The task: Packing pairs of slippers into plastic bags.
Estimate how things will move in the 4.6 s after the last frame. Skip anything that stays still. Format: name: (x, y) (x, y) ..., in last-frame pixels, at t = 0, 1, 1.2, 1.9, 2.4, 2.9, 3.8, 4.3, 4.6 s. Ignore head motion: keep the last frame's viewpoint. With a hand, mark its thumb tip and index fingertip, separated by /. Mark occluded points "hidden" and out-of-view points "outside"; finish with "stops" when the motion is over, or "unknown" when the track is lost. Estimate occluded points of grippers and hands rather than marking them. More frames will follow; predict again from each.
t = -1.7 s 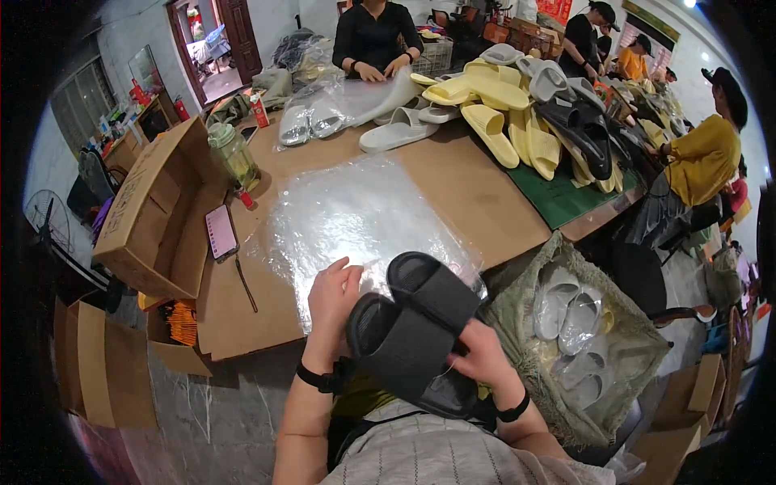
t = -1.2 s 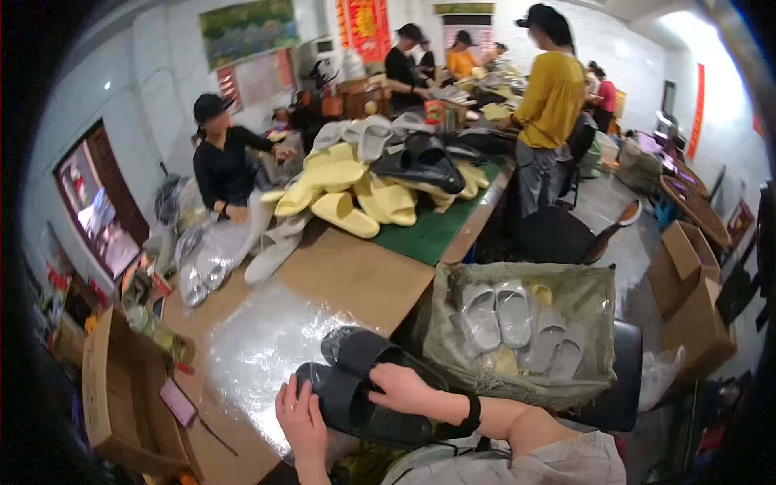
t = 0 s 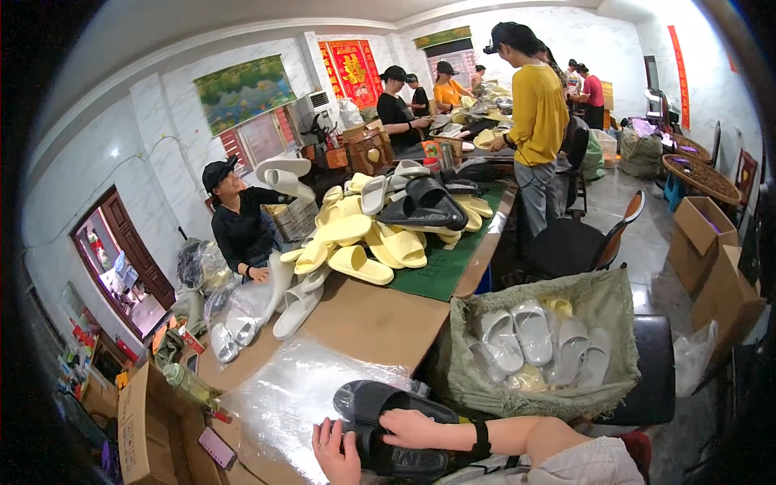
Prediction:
pair of black slippers: (388, 427) (396, 434) (376, 425) (314, 392) (312, 413) (317, 411) (338, 396) (531, 327) (566, 334)
clear plastic bag: (309, 403) (312, 401) (321, 408) (312, 417) (316, 425) (323, 420) (341, 403) (527, 328) (559, 335)
left hand: (350, 434)/(338, 423) (359, 431)/(352, 411) (370, 436)/(364, 414) (389, 435)/(376, 414) (322, 433)/(304, 424) (330, 431)/(308, 418) (316, 436)/(295, 424) (324, 435)/(303, 425) (325, 438)/(302, 428)
right hand: (383, 440)/(387, 428) (391, 446)/(395, 434) (389, 443)/(393, 430) (328, 395)/(336, 386) (391, 453)/(386, 446) (334, 406)/(347, 387) (331, 394)/(339, 391) (539, 308)/(547, 310) (566, 337)/(579, 336)

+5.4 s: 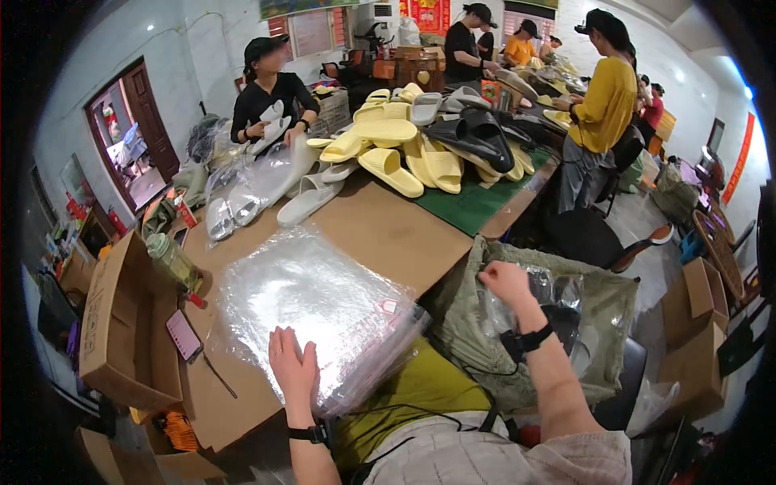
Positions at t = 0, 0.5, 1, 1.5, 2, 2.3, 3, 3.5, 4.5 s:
pair of yellow slippers: (390, 171) (390, 171) (391, 175) (374, 219) (344, 264) (353, 258) (388, 256) (351, 297) (386, 293)
right hand: (482, 278)/(490, 277) (400, 227)/(403, 214) (399, 218)/(401, 203) (398, 266)/(393, 261) (386, 310)/(374, 301) (386, 257)/(384, 235) (385, 253)/(397, 247) (351, 301)/(365, 288) (381, 291)/(395, 287)

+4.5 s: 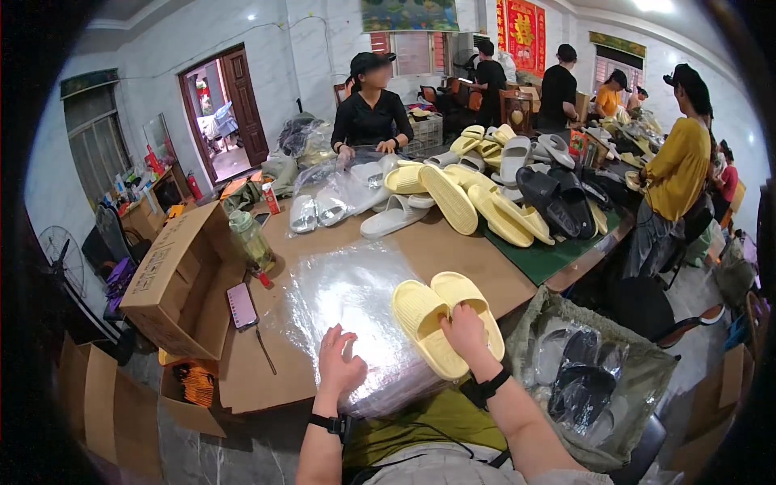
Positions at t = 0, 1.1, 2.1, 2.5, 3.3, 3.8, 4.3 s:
pair of yellow slippers: (445, 320) (460, 330) (438, 381) (438, 371) (415, 363) (387, 315) (386, 329)
clear plastic bag: (358, 315) (359, 324) (351, 317) (358, 328) (366, 330) (366, 339) (393, 348)
left hand: (356, 356)/(353, 338) (363, 355)/(356, 339) (377, 341)/(376, 334) (395, 348)/(393, 332) (414, 370)/(414, 354) (416, 377)/(420, 361) (353, 332)/(340, 313)
right hand: (441, 317)/(454, 317) (468, 333)/(476, 334) (449, 382)/(461, 374) (435, 374)/(449, 368) (425, 372)/(431, 364) (394, 317)/(407, 311) (431, 396)/(433, 393)

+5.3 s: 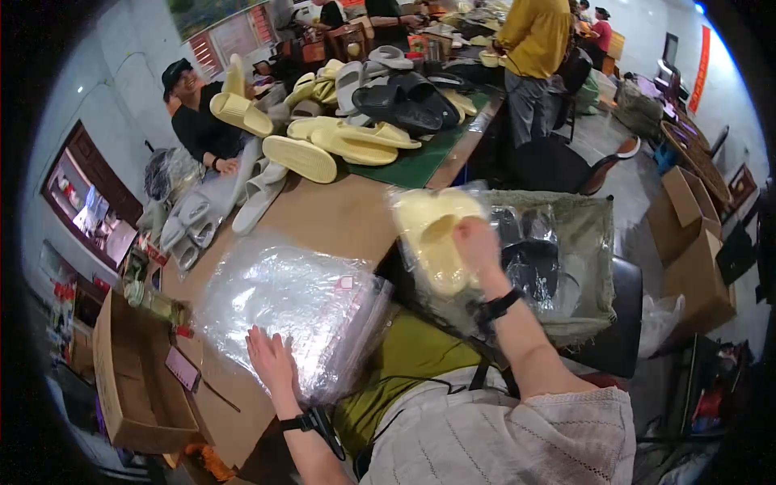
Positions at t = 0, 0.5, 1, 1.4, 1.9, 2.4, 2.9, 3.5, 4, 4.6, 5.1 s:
pair of yellow slippers: (441, 236) (549, 230) (567, 251) (561, 248) stops
clear plastic bag: (441, 249) (541, 235) (564, 253) stops
pair of black slippers: (406, 103) (406, 103) (406, 103) (406, 103) (406, 103) (406, 103) (412, 104) (336, 171) (332, 178) (319, 160) (230, 270)
single yellow slipper: hidden hidden hidden (381, 132) (381, 132) (381, 132) (375, 133) (290, 234) (298, 233) stops
left hand: (277, 338)/(258, 329) (282, 338)/(261, 329) (278, 341)/(256, 333) (291, 338)/(266, 330) (293, 335)/(267, 327) (295, 338)/(271, 330) (295, 346)/(270, 335) (297, 347)/(271, 337) (294, 340)/(270, 332) (296, 337)/(271, 329) (296, 330)/(271, 323)
right hand: (458, 230)/(462, 232) (482, 236)/(510, 223) (534, 241)/(545, 246) (522, 249)/(536, 243) (475, 223)/(481, 201) (403, 143)/(414, 116) (401, 148)/(407, 120) (319, 245)/(325, 199) (332, 216)/(342, 198) (315, 153)/(331, 158) (248, 263)/(267, 253)

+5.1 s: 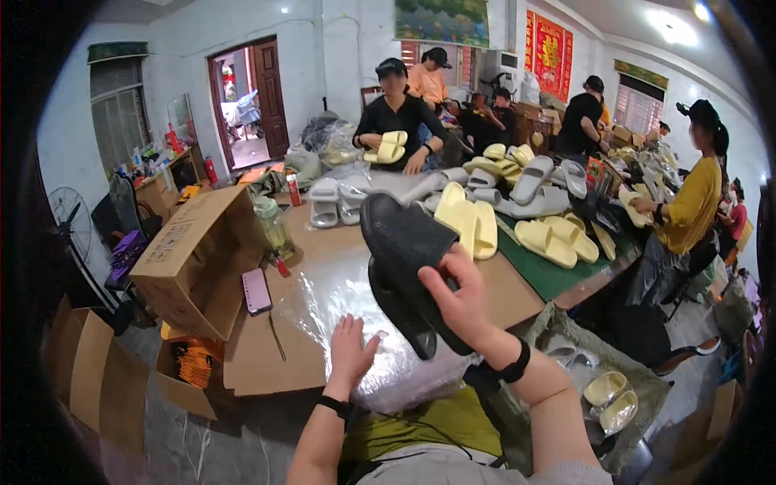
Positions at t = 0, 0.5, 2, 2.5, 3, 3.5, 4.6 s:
pair of black slippers: (410, 269) (368, 308) (377, 325) (442, 300) (458, 349) (498, 361) (444, 375)
clear plastic bag: hidden hidden (366, 313) (366, 313) (364, 318) (380, 321) (373, 311)
left hand: (375, 339)/(359, 320) (375, 339)/(365, 323) (376, 340)/(368, 325) (375, 341)/(358, 321) (376, 357)/(367, 323) (384, 358)/(378, 341) (384, 344)/(383, 339)
right hand: (420, 272)/(436, 276) (360, 316)/(368, 311) (366, 320)/(386, 312) (442, 289)/(454, 289) (467, 341)/(479, 342) (508, 355)/(509, 341) (459, 383)/(463, 364)

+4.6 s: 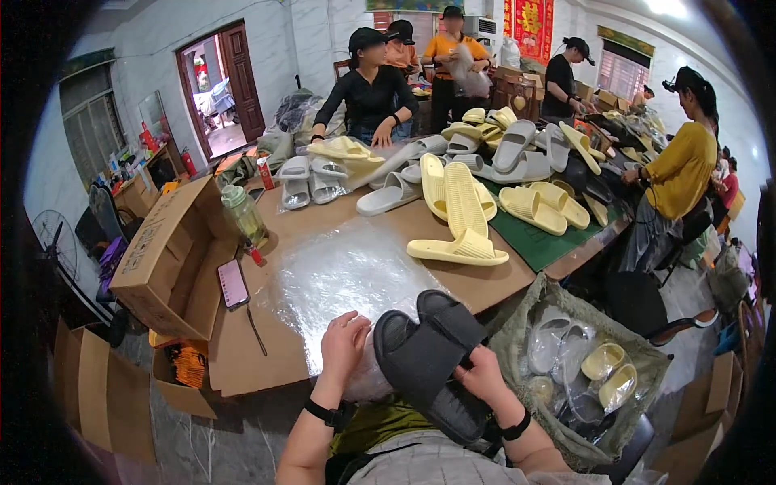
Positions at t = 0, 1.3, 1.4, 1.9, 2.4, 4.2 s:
pair of black slippers: (432, 359) (409, 335) (398, 337) (383, 298) (385, 306) (588, 317)
clear plastic bag: (346, 297) (360, 312) (355, 315) (367, 316) (384, 319) (585, 323)
left hand: (367, 328)/(365, 323) (403, 347)/(407, 337) (408, 353)/(413, 342) (409, 373)/(414, 358) (340, 318)/(327, 301) (346, 328)/(324, 307)
right hand: (449, 366)/(452, 345) (413, 345)/(425, 337) (408, 343)/(419, 335) (378, 297)/(394, 283) (439, 418)/(423, 408) (612, 318)/(600, 313)

